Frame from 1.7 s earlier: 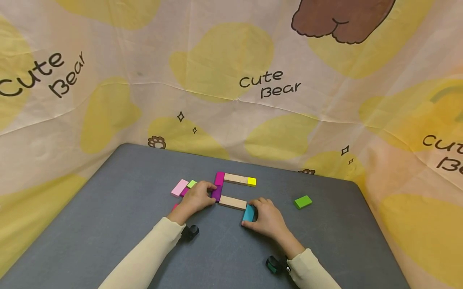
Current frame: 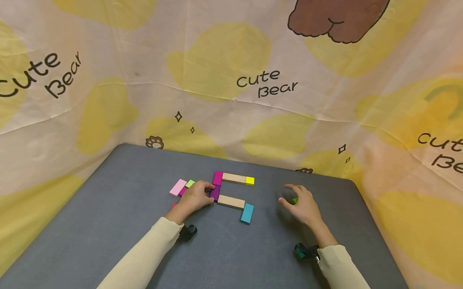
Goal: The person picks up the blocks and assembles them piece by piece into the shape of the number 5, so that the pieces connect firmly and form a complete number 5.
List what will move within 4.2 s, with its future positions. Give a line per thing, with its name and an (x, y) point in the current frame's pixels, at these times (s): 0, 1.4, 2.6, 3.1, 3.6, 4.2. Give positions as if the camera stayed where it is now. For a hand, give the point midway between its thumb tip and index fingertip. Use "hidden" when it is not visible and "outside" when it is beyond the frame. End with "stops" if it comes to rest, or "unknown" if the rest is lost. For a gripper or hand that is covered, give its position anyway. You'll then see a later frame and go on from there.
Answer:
green rectangular block: (296, 200) (301, 200) (284, 204) (272, 209) (257, 218) (242, 230)
right hand: (281, 193) (295, 199) (281, 204) (268, 210) (252, 220) (237, 232)

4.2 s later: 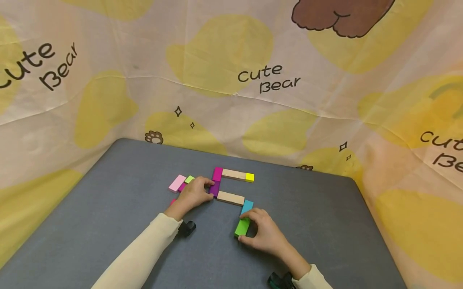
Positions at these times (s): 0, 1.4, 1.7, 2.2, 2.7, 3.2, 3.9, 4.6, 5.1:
left hand: (211, 191) (211, 190) (211, 190) (211, 190) (206, 188) (186, 184) (175, 183) (173, 184) (169, 183)

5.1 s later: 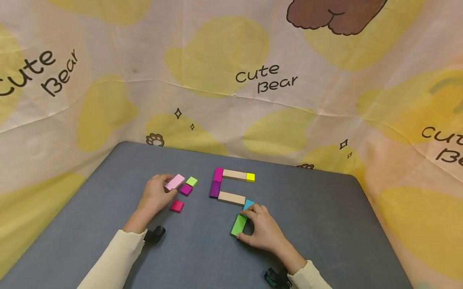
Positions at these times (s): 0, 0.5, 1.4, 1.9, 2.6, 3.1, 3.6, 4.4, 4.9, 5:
light pink rectangular block: (174, 182) (193, 194) (209, 212) (215, 223) (219, 230) stops
left hand: (170, 184) (188, 196) (204, 215) (210, 224) (215, 231) (215, 231) (205, 217) (175, 206) stops

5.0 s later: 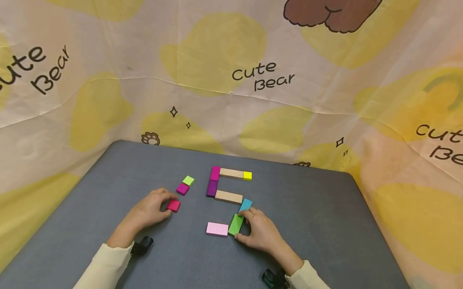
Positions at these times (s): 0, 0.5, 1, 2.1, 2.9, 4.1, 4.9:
red square block: (174, 206) (177, 206) (188, 212) (201, 219) stops
left hand: (170, 206) (173, 207) (184, 214) (198, 221) (200, 223) (179, 190) (179, 191)

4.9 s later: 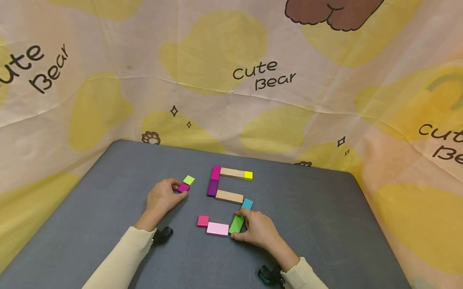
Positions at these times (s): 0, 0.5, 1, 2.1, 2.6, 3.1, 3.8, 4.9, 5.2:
magenta square block: (183, 188) (188, 196) (193, 207) (199, 210) stops
left hand: (180, 190) (186, 199) (191, 208) (196, 211) (196, 212) (194, 209) (186, 183) (185, 184) (186, 191)

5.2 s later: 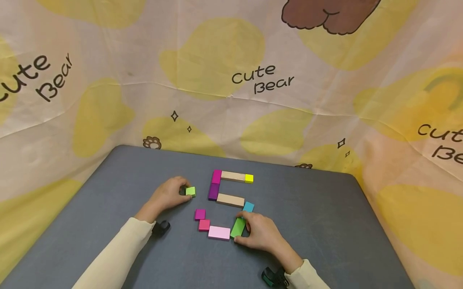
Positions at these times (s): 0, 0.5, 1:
lime green square block: (190, 191) (192, 202) (194, 204)
left hand: (187, 194) (189, 204) (190, 207)

